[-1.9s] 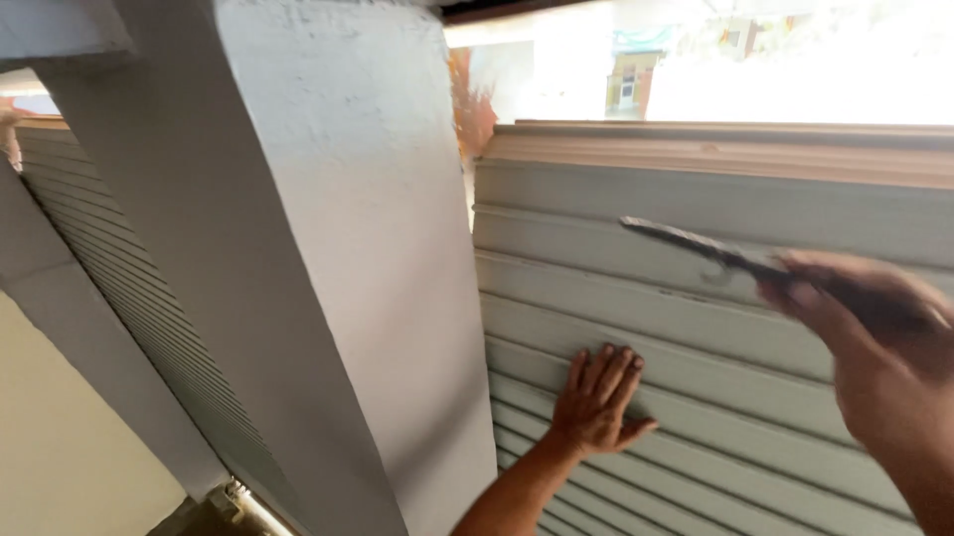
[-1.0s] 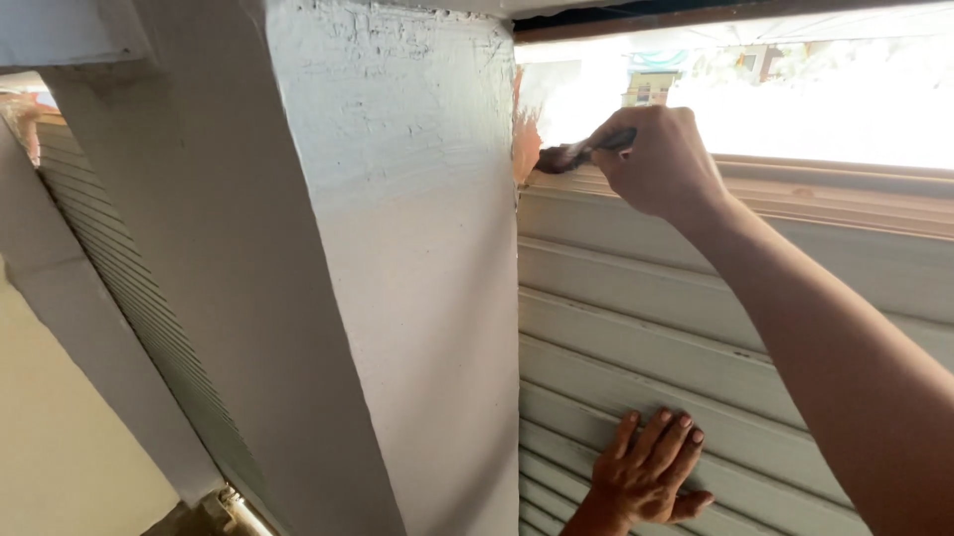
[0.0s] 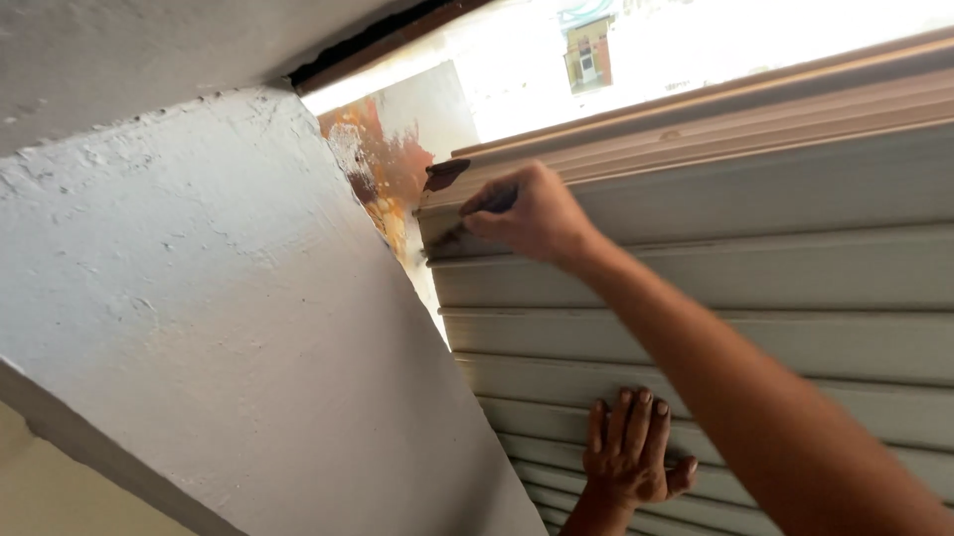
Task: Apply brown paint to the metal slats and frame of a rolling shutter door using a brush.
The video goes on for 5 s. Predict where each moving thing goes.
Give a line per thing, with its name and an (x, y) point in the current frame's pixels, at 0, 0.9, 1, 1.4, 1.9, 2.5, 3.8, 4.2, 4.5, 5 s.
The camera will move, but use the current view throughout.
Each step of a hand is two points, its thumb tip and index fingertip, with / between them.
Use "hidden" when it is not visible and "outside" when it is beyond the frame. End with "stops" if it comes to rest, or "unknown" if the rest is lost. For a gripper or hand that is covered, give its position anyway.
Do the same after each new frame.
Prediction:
dark-handled paintbrush: (468, 222) (438, 135) (448, 119) (427, 145) (468, 106) (425, 107) (444, 120) (416, 191) (455, 258) (450, 233)
right hand: (459, 211)/(452, 205) (436, 135)/(440, 135) (446, 120)/(451, 119) (432, 139)/(435, 137) (458, 106)/(462, 101) (434, 110)/(434, 104) (451, 138)/(453, 127) (434, 202)/(427, 181) (461, 252)/(452, 242) (455, 240)/(450, 232)

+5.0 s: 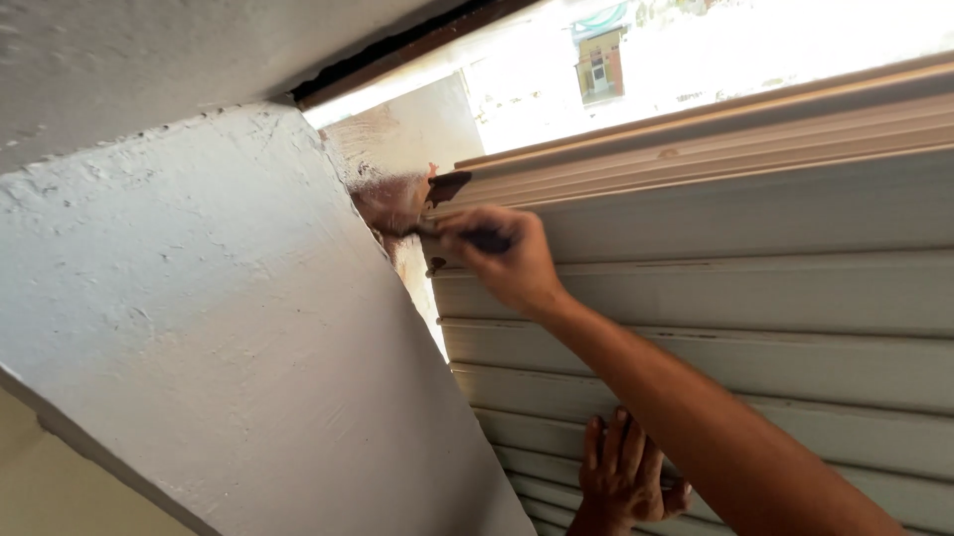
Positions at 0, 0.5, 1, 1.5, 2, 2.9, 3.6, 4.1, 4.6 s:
dark-handled paintbrush: (440, 231) (422, 238) (438, 277) (427, 267) (417, 187) (445, 136) (442, 122) (435, 115) (421, 114)
left hand: (684, 479)/(659, 420) (683, 480)/(660, 420) (682, 487)/(657, 426) (684, 499)/(653, 436) (689, 492)/(665, 424) (684, 446)/(670, 412) (678, 431)/(666, 409) (687, 450)/(668, 410) (705, 468)/(683, 412)
right hand: (445, 237)/(440, 229) (427, 249)/(424, 245) (439, 275)/(438, 273) (423, 251)/(426, 259) (425, 156)/(432, 163) (449, 111)/(452, 126) (444, 98)/(454, 106) (449, 90)/(454, 96) (449, 111)/(450, 104)

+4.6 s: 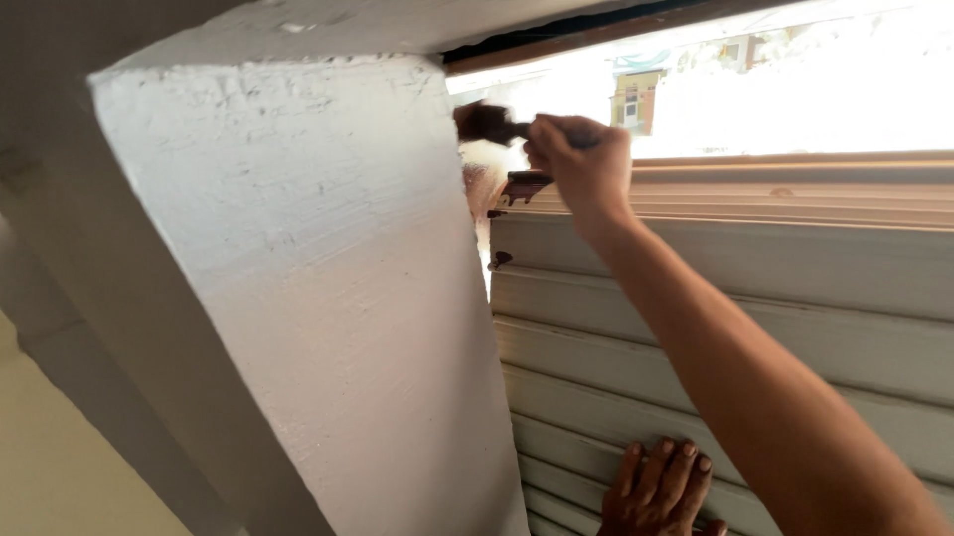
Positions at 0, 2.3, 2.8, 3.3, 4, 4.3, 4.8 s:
dark-handled paintbrush: (519, 130) hidden hidden outside (595, 266) (601, 325) (583, 228)
left hand: (721, 524)/(704, 463) (796, 525)/(778, 449) (787, 522)/(777, 454) outside/(797, 471) (751, 530)/(755, 498) outside/(751, 489) outside/(762, 509)

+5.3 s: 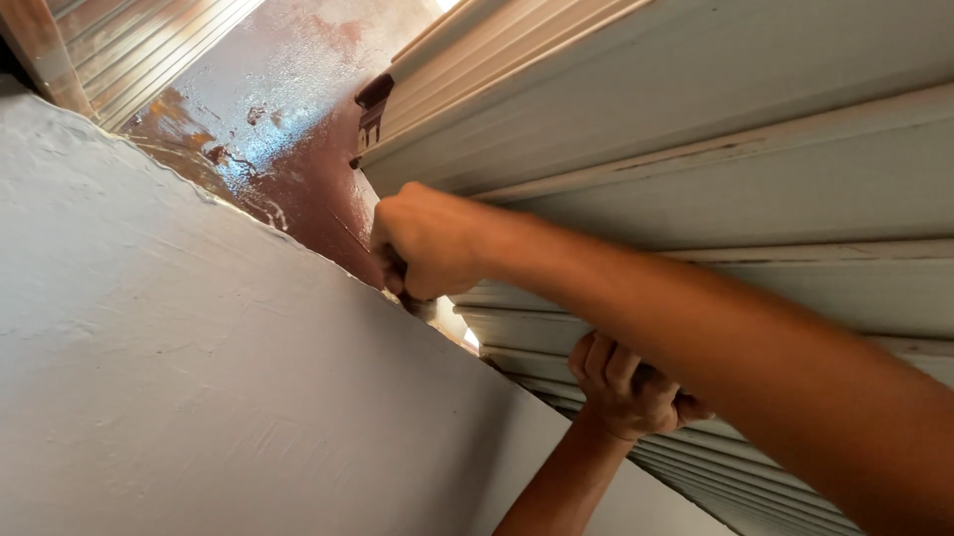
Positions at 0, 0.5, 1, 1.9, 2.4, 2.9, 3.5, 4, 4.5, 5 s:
dark-handled paintbrush: (402, 283) (406, 284) (317, 159) (239, 80) (302, 186) (250, 130) (223, 70) (211, 97) (308, 198) (317, 44)
left hand: (722, 406)/(687, 345) (712, 410)/(682, 343) (717, 425)/(680, 361) (696, 428)/(651, 379) (695, 419)/(655, 363) (708, 421)/(672, 370) (713, 431)/(660, 377) (696, 417)/(658, 377) (717, 431)/(685, 365) (732, 379)/(691, 320)
right hand: (420, 273)/(404, 283) (411, 270)/(397, 284) (342, 164)/(314, 164) (250, 82)/(244, 70) (307, 159)/(286, 153) (284, 126)/(266, 110) (252, 86)/(229, 73) (249, 120)/(228, 103) (330, 197)/(312, 193) (328, 32)/outside

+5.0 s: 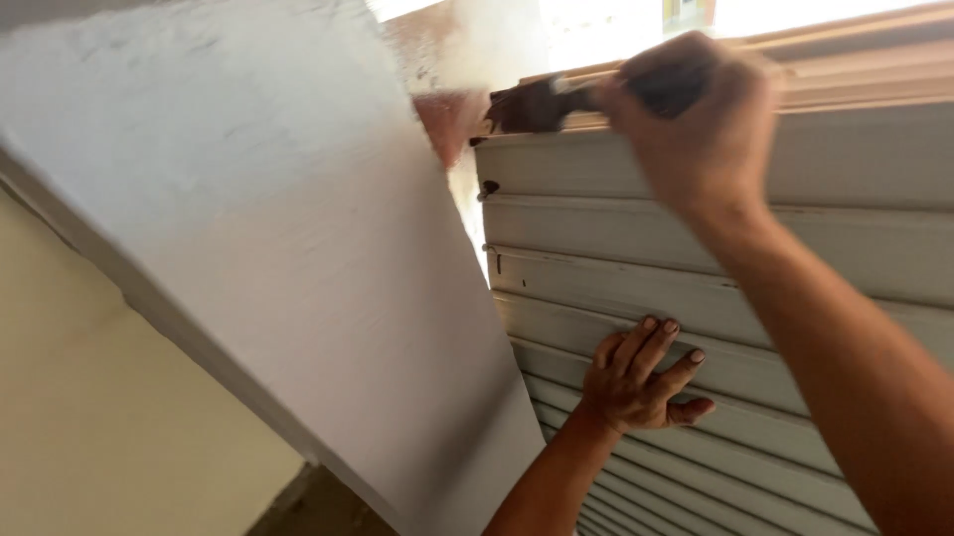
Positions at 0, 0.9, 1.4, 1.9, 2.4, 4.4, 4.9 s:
dark-handled paintbrush: (584, 98) (540, 32) outside (560, 23) (707, 11) hidden hidden
left hand: (711, 410)/(696, 352) (702, 365)/(686, 311) (709, 356)/(694, 310) (692, 355)/(673, 307) (682, 364)/(663, 314) unknown
right hand: (596, 95)/(611, 83) (556, 23)/(573, 9) outside (558, 5)/outside outside unknown

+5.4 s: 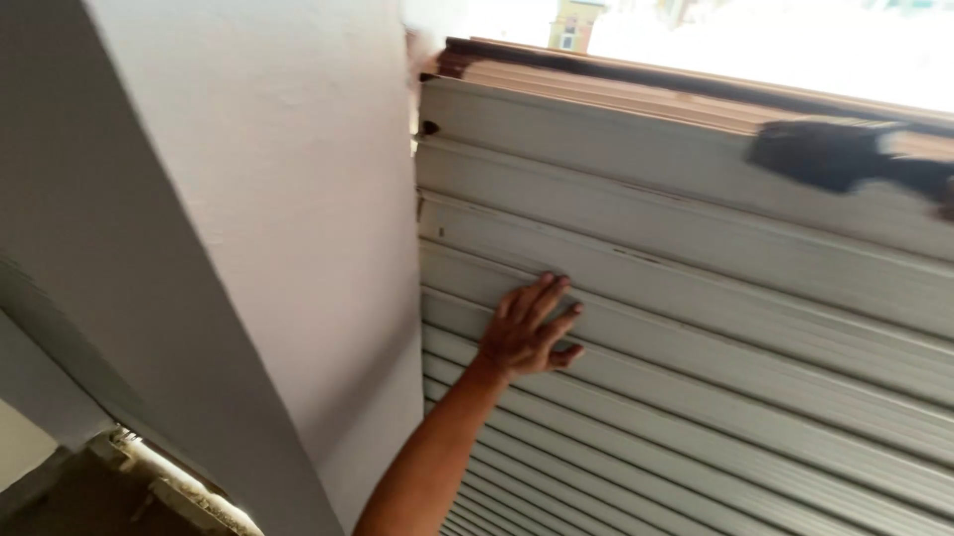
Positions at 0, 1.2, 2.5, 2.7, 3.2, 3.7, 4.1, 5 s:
dark-handled paintbrush: (879, 164) (465, 135) (473, 96) (514, 160) (461, 185) (457, 175) (473, 182) (433, 234)
right hand: (813, 183)/(838, 186) (488, 136)/(493, 131) (498, 110)/(495, 99) (522, 161)/(527, 154) (455, 198)/(470, 192) (454, 187)/(470, 182) (476, 199)/(488, 191) (470, 260)/(454, 251)

